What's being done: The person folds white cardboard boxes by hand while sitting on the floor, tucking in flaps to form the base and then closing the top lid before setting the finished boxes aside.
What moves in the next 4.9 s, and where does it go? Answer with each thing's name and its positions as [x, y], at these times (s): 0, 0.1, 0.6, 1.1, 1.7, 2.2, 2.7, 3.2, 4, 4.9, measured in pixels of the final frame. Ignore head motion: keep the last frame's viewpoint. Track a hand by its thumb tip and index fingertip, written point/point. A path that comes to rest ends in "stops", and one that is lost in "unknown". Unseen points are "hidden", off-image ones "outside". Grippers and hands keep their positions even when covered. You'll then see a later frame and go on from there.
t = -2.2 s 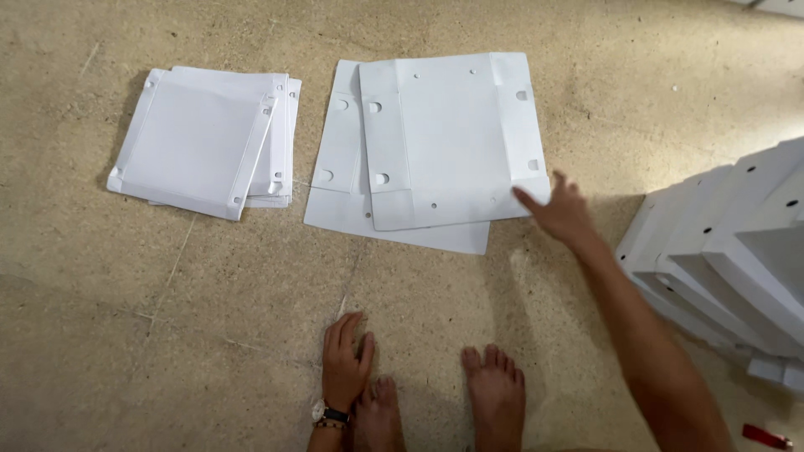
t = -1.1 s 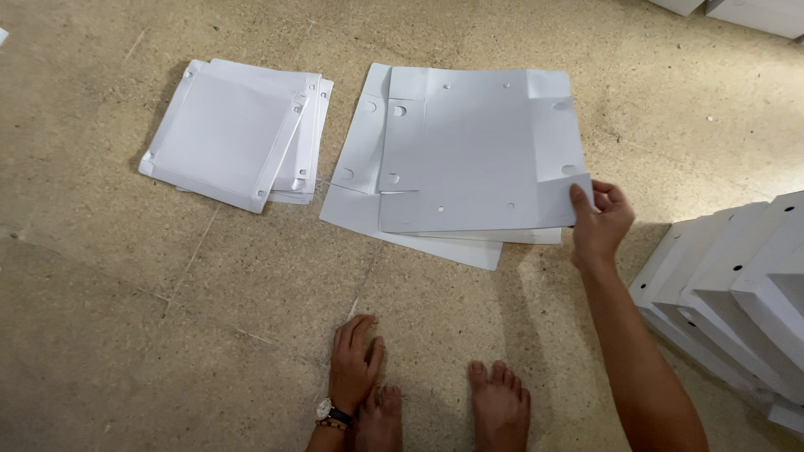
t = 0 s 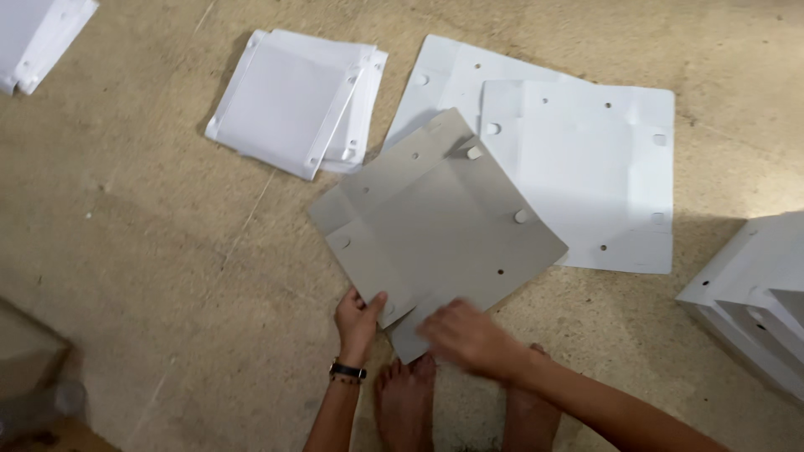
white and grey cardboard box blank: [436, 232] [434, 236] [439, 293] [460, 303] [456, 307] [455, 308] [456, 310] [453, 310] [439, 233] [420, 239]
white and grey cardboard box blank: [436, 230] [434, 233] [441, 208] [468, 189] [468, 190] [467, 190] [469, 192] [471, 194] [463, 175] [609, 152]
left hand: [384, 292]/[374, 291] [380, 292]/[368, 304] [393, 291]/[386, 265] [428, 284]/[411, 258] [428, 279]/[414, 255] [429, 282]/[415, 258] [428, 284]/[412, 259] [426, 287]/[413, 261] [413, 285]/[402, 267] [344, 355]/[329, 320]
right hand: [426, 349]/[419, 333] [447, 333]/[448, 302] [433, 348]/[427, 306] [440, 296]/[445, 271] [434, 292]/[442, 270] [436, 292]/[445, 268] [441, 290]/[448, 266] [435, 292]/[445, 265] [531, 212]/[521, 201] [631, 276]/[628, 269]

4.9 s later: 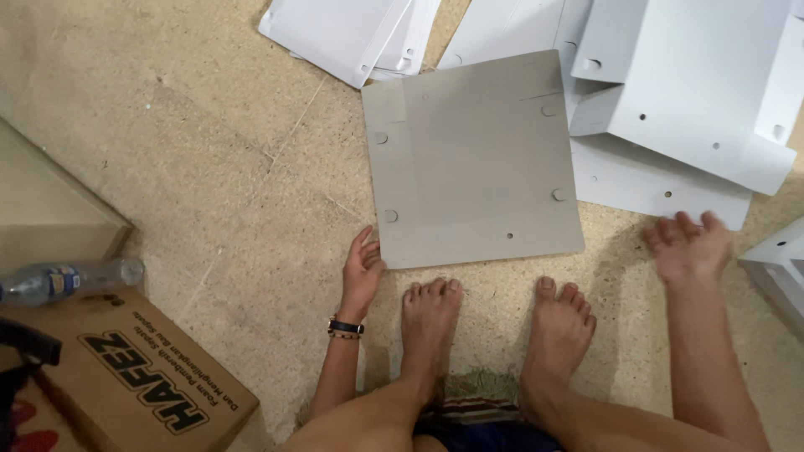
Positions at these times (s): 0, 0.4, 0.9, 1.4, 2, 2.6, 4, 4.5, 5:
white and grey cardboard box blank: [471, 161] [471, 171] [461, 171] [468, 172] [453, 174] [425, 168] [409, 172] [405, 180] [403, 193]
left hand: [382, 262]/[370, 228] [397, 269]/[406, 253] [407, 254]/[398, 244] [401, 271]/[417, 268] [433, 282]/[435, 247] [478, 228]/[481, 191] [468, 228]/[466, 192] [468, 240]/[477, 222] [467, 255]/[470, 237]
right hand: [702, 219]/[699, 213] [584, 259]/[598, 244] [574, 259]/[592, 245] [580, 214]/[609, 199] [530, 222]/[529, 183] [532, 221]/[541, 213] [484, 221]/[486, 225] [485, 238]/[484, 241] [478, 255]/[477, 247]

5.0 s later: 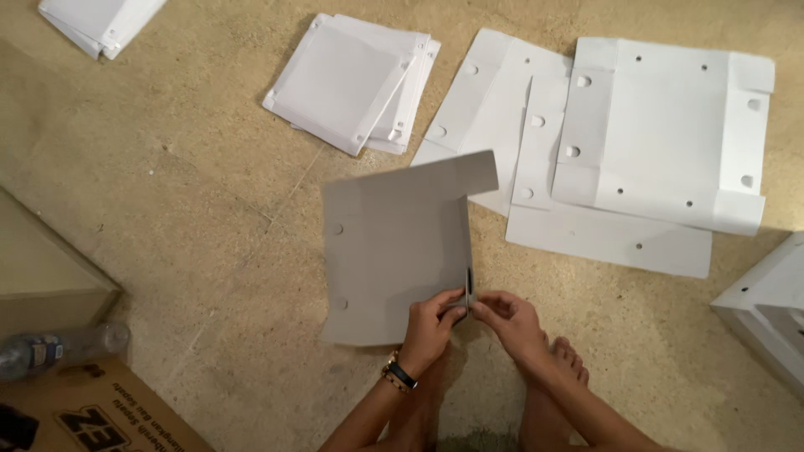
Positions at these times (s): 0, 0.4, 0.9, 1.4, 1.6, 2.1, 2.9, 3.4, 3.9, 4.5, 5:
white and grey cardboard box blank: [400, 251] [391, 263] [423, 240] [424, 238] [422, 243] [388, 245] [386, 252] [389, 254] [394, 252] [396, 240] [408, 244]
left hand: [464, 309]/[465, 291] [463, 304]/[461, 297] [431, 335]/[436, 328] [466, 312]/[488, 296] [486, 313]/[489, 297] [474, 268]/[475, 261] [456, 287]/[460, 279] [457, 291]/[465, 280] [463, 297]/[471, 290] [416, 322]/[428, 317] [450, 333]/[442, 306]
right hand: [475, 308]/[472, 300] [472, 320]/[465, 307] [535, 255]/[548, 250] [532, 262]/[531, 261] [506, 272]/[519, 267] [461, 295]/[489, 263] [468, 304]/[463, 291] [463, 302]/[462, 294] [469, 305]/[463, 295] [505, 293]/[496, 292] [493, 291]/[494, 278]

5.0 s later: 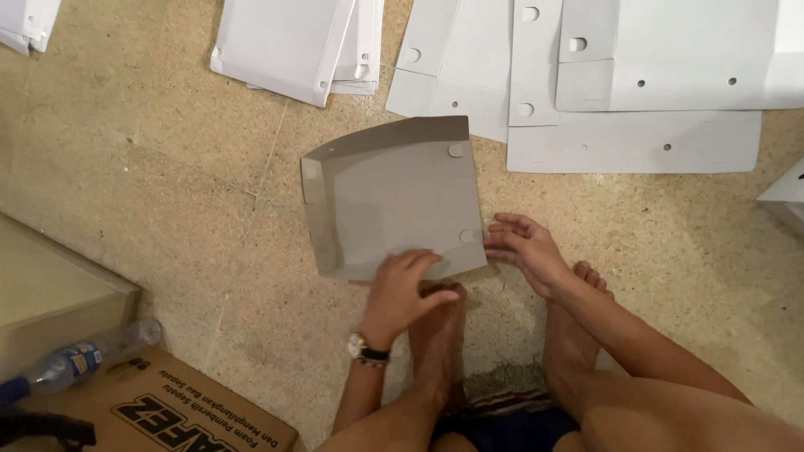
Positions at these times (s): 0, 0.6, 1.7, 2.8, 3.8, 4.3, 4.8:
white and grey cardboard box blank: [393, 201] [388, 206] [361, 203] [388, 210] [375, 228] [384, 223] [375, 230]
left hand: [452, 288]/[441, 260] [418, 253]/[422, 259] [445, 260]/[434, 242] [410, 295]/[418, 281] [429, 249]/[432, 233] [464, 253]/[465, 247] [475, 219]/[449, 219]
right hand: [495, 234]/[497, 218] [465, 242]/[467, 238] [435, 255]/[442, 256] [477, 207]/[484, 191] [482, 216]/[479, 208] [464, 216]/[465, 212] [435, 248]/[450, 211]

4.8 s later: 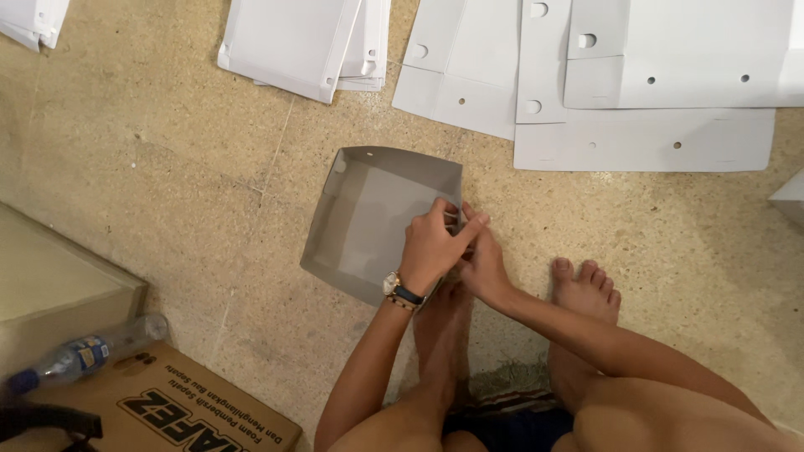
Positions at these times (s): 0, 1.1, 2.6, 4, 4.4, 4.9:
white and grey cardboard lid blank: [289, 36] [289, 36] [289, 36] [270, 1] outside outside
left hand: [486, 216]/[459, 216] [426, 221]/[435, 190] [461, 234]/[464, 207] [371, 309]/[383, 293] stops
right hand: [444, 245]/[460, 208] [465, 213]/[466, 205] [453, 224]/[454, 217] [327, 111]/[309, 76] [326, 91]/[316, 76] [351, 82]/[350, 84]

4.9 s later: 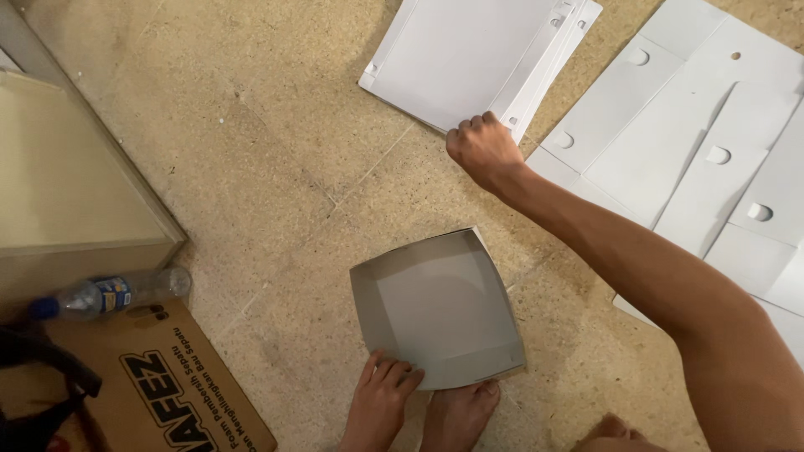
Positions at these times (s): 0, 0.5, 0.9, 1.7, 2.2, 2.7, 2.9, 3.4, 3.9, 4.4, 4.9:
white and grey cardboard box blank: [436, 309] [435, 308] [433, 305] [432, 308] [431, 311] [429, 305] [384, 282] [340, 269] stops
white and grey cardboard lid blank: [459, 53] [495, 69] [504, 63] [510, 86] [519, 86] [533, 69] [624, 43] outside outside [768, 313] [722, 358]
white and grey cardboard lid blank: hidden hidden hidden hidden hidden hidden [516, 48] [585, 243] [597, 211] [502, 125] [513, 148]
white cardboard lid blank: hidden hidden hidden hidden hidden [489, 145] [517, 123] stops
left hand: [402, 384]/[420, 375] [402, 388]/[423, 376] [405, 386]/[426, 376] [408, 393]/[429, 383] [410, 399]/[431, 386] [403, 395]/[426, 377] [401, 371]/[407, 349] [606, 395]/[554, 292] [549, 301]/[536, 255] [474, 191]/[417, 168] [587, 357]/[591, 363]
right hand: [475, 144]/[475, 148] [522, 167]/[504, 144] [501, 165]/[496, 137] [537, 150]/[527, 154] [532, 159]/[532, 145] [554, 126]/[535, 124] [682, 55]/[633, 32] [718, 304]/[712, 283] outside [802, 379]/outside [781, 381]/[772, 361]

